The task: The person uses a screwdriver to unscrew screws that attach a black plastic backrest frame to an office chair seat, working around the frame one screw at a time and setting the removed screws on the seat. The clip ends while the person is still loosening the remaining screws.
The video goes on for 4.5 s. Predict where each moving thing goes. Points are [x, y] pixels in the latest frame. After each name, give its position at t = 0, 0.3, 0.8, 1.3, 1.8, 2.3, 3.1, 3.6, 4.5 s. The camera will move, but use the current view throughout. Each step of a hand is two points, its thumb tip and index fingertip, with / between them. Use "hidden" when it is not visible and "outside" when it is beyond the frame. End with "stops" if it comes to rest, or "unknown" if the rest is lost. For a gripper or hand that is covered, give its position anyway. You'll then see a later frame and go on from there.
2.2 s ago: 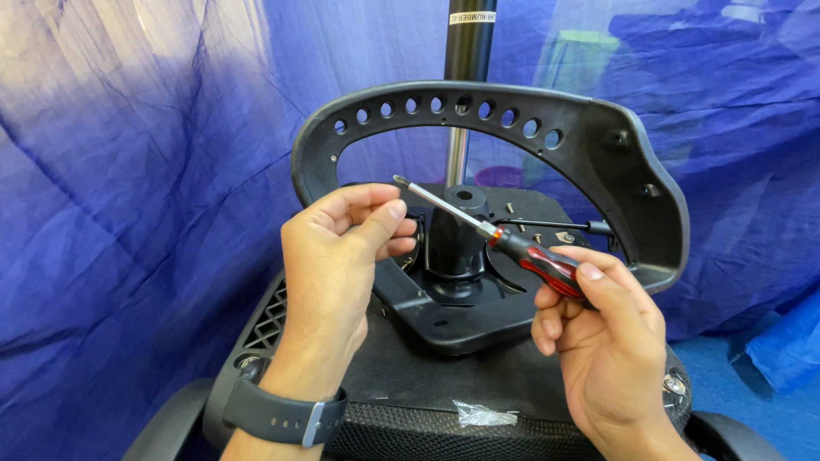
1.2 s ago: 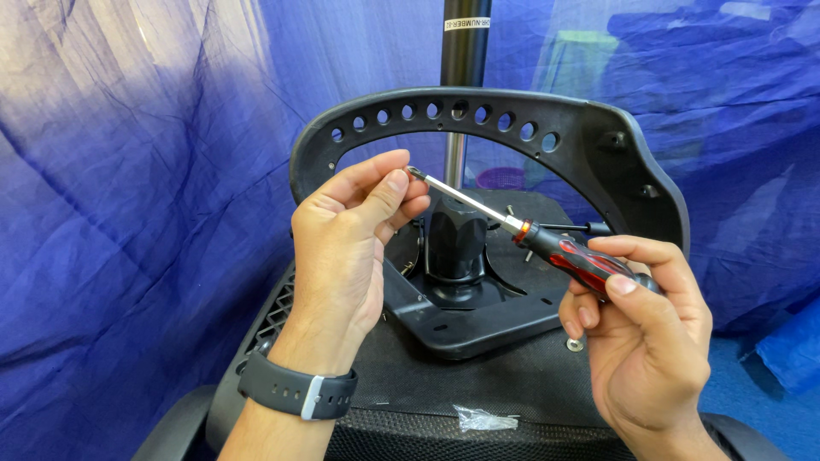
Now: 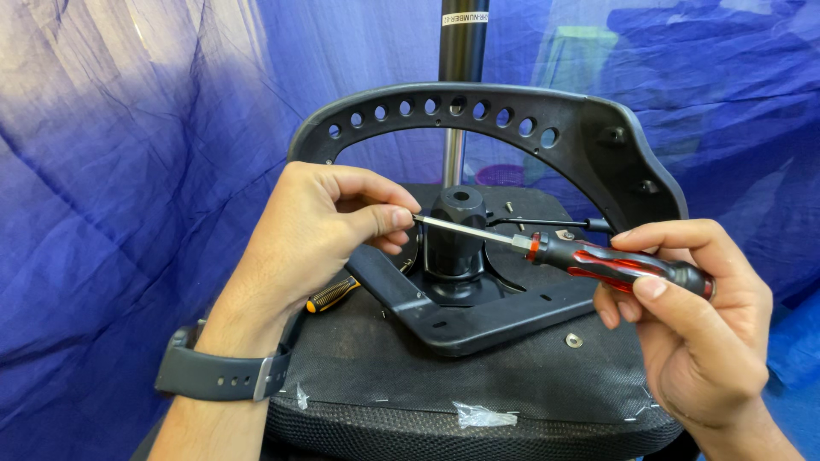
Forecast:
small silver screw: [413, 216] [420, 207] [423, 191] [420, 212] [411, 192] [415, 191] [416, 197] [418, 201] [418, 193]
left hand: [404, 212]/[411, 206] [411, 203]/[421, 196] [415, 186]/[414, 181] [412, 209]/[416, 202] [424, 200]/[426, 163] [412, 192]/[424, 182] [414, 200]/[414, 196] [407, 208]/[417, 189] [420, 199]/[423, 160]
right hand: [658, 280]/[632, 242] [639, 284]/[612, 247] [634, 283]/[608, 247] [637, 282]/[611, 246] [632, 274]/[603, 243] [633, 273]/[603, 245] [657, 271]/[631, 235] [657, 265]/[639, 231] [647, 269]/[613, 245]

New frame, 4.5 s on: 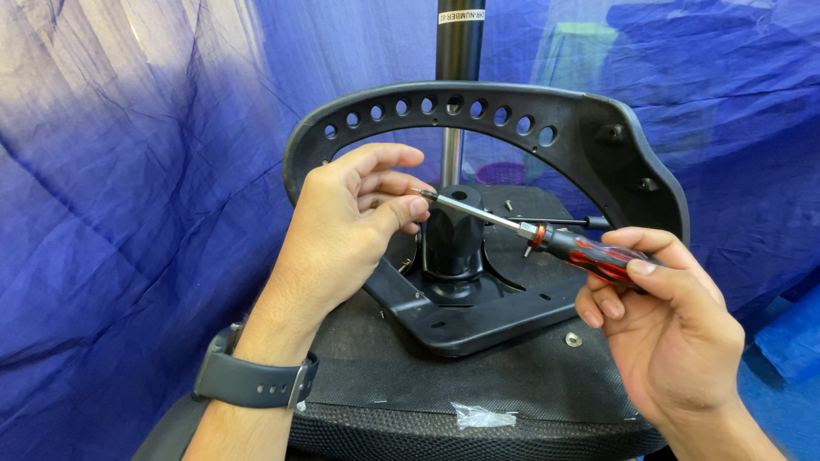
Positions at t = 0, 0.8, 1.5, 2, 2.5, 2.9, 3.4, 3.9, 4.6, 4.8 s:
red and black screwdriver: [557, 242] [698, 273] [699, 283] [690, 278] [689, 273] [688, 264] [694, 243] [701, 234] [691, 230] [698, 223]
small silver screw: [418, 192] [588, 204] [595, 217] [588, 217] [591, 219] stops
left hand: [419, 198]/[422, 159] [584, 223]/[573, 229] [581, 204]/[580, 217] stops
right hand: [648, 266]/[615, 241] [783, 314]/[768, 306] [778, 321]/[763, 304] [762, 312]/[749, 296] [754, 304]/[746, 287] [751, 287]/[748, 280] [754, 263]/[801, 239] [774, 239]/[815, 213] [758, 221]/[779, 221] [781, 212]/[806, 197]

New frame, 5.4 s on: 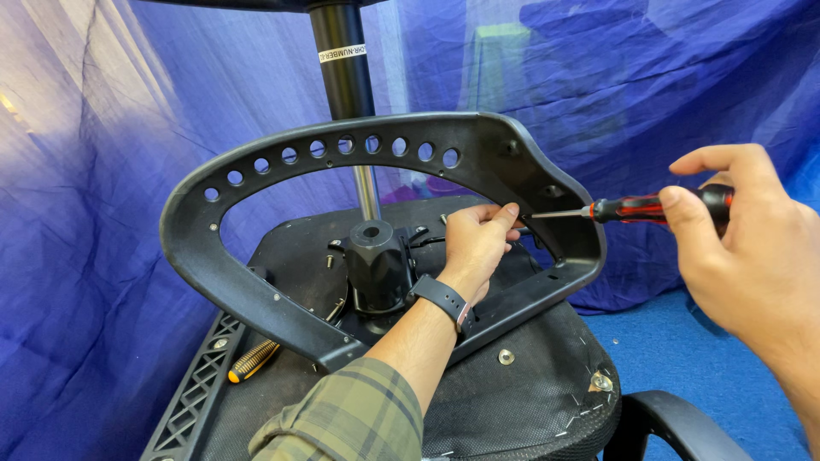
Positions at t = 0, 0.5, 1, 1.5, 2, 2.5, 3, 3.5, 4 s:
red and black screwdriver: [607, 210] [607, 208] [606, 210] [607, 210] [605, 210] [602, 211] [599, 210] [598, 203] [592, 202]
left hand: [514, 206]/[513, 212] [515, 206]/[514, 212] [514, 206]/[514, 212] [512, 206]/[515, 215] [513, 210]/[512, 215] [517, 214]/[515, 216] [513, 214]/[511, 215] [502, 217]/[513, 213] [501, 220]/[511, 216]
right hand: [670, 191]/[693, 170] [672, 190]/[692, 176] [673, 194]/[691, 182] [671, 196]/[680, 183] [663, 197]/[687, 172] [666, 198]/[684, 187] [660, 194]/[676, 199] [655, 176]/[669, 190] [651, 191]/[656, 176]

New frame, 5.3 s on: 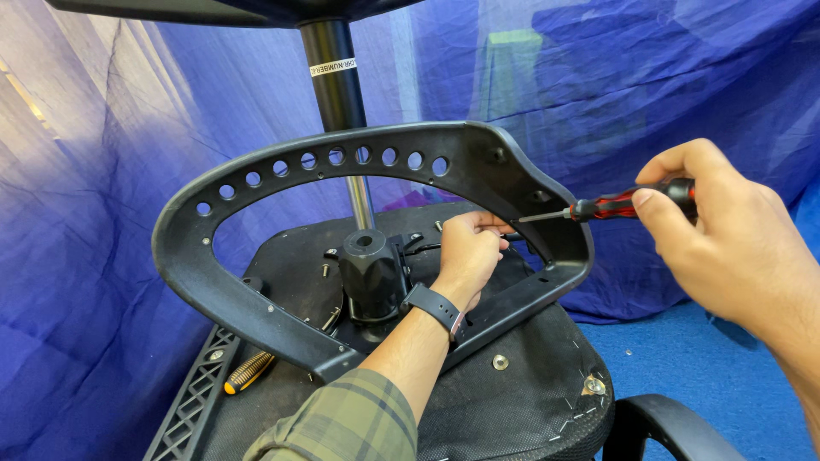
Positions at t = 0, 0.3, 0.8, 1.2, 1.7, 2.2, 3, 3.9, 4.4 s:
red and black screwdriver: [586, 210] [584, 215] [585, 212] [584, 211] [587, 213] [592, 213] [573, 233] [471, 303] [520, 270]
left hand: [496, 234]/[512, 219] [495, 236]/[514, 219] [493, 239]/[515, 223] [492, 241]/[516, 223] [493, 241]/[515, 221] [495, 240]/[516, 222] [490, 259]/[490, 273] [319, 365]/[306, 357] [317, 359]/[313, 351]
right hand: [642, 194]/[655, 176] [636, 193]/[661, 203] [633, 197]/[644, 206] [631, 203]/[651, 177] [641, 187]/[658, 225] [658, 191]/[657, 204] [648, 270]/[608, 256] [508, 350]/[466, 316] [539, 304]/[512, 283]

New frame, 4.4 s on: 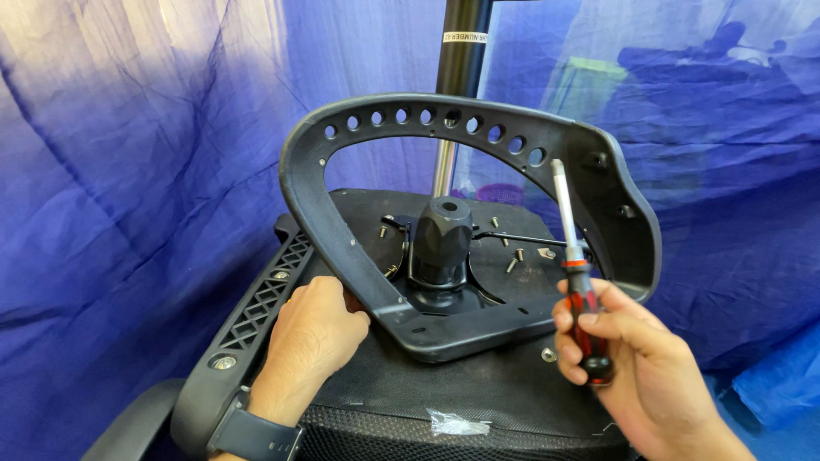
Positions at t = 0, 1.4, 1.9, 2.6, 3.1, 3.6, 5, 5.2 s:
red and black screwdriver: [579, 283] [740, 259] [775, 280] [619, 258] [592, 259] [596, 261] [501, 321] [503, 326]
black plastic backrest frame: [484, 127] [523, 86] [634, 67] [395, 96] [381, 110] [386, 110] [384, 120] [384, 120]
left hand: [359, 318]/[353, 310] [375, 249]/[384, 233] [403, 169]/[414, 177] [172, 222]/[189, 225] [165, 245]/[183, 250] [152, 204]/[130, 191] [407, 250]/[415, 247] [399, 245]/[407, 243]
right hand: [593, 318]/[567, 293] [681, 264]/[708, 265] [711, 278]/[743, 290] [569, 270]/[593, 273] [561, 269]/[571, 274] [567, 272]/[575, 281] [508, 353]/[514, 320] [507, 353]/[508, 321]

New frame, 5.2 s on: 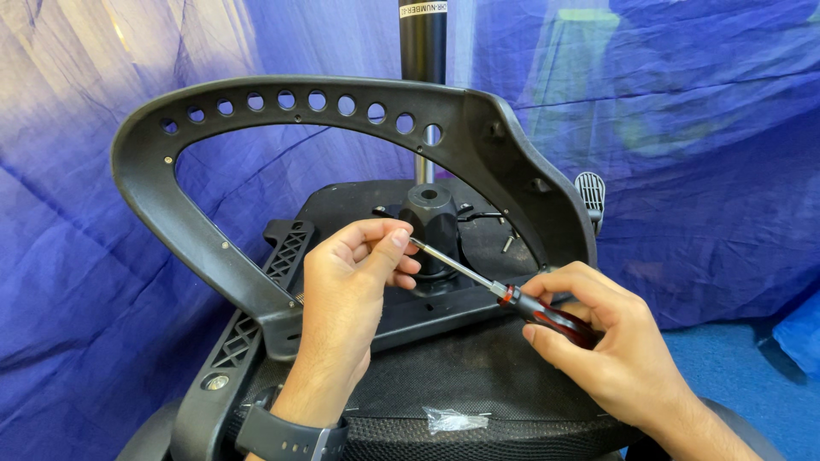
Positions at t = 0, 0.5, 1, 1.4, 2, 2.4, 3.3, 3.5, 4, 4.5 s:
red and black screwdriver: [523, 303] [523, 305] [533, 288] [540, 287] [546, 280] [547, 280] [562, 273] [599, 269] [630, 286] [630, 292]
small silver screw: [411, 238] [411, 254] [409, 262] [423, 256] [431, 243] [431, 244] [430, 231] [467, 218] [497, 218] [501, 224]
left hand: [401, 232]/[412, 229] [401, 246]/[411, 245] [399, 257]/[407, 251] [416, 251]/[424, 245] [423, 241]/[427, 230] [424, 243]/[424, 236] [431, 260]/[424, 231] [446, 263]/[441, 250] [530, 288]/[512, 275] [540, 270]/[520, 270]
right hand: [530, 332]/[527, 298] [537, 337]/[524, 304] [575, 295]/[573, 263] [596, 282]/[581, 268] [603, 275]/[584, 267] [606, 276]/[587, 268] [621, 270]/[608, 265] [665, 267]/[652, 264] [703, 291]/[681, 286] [703, 298]/[682, 292]

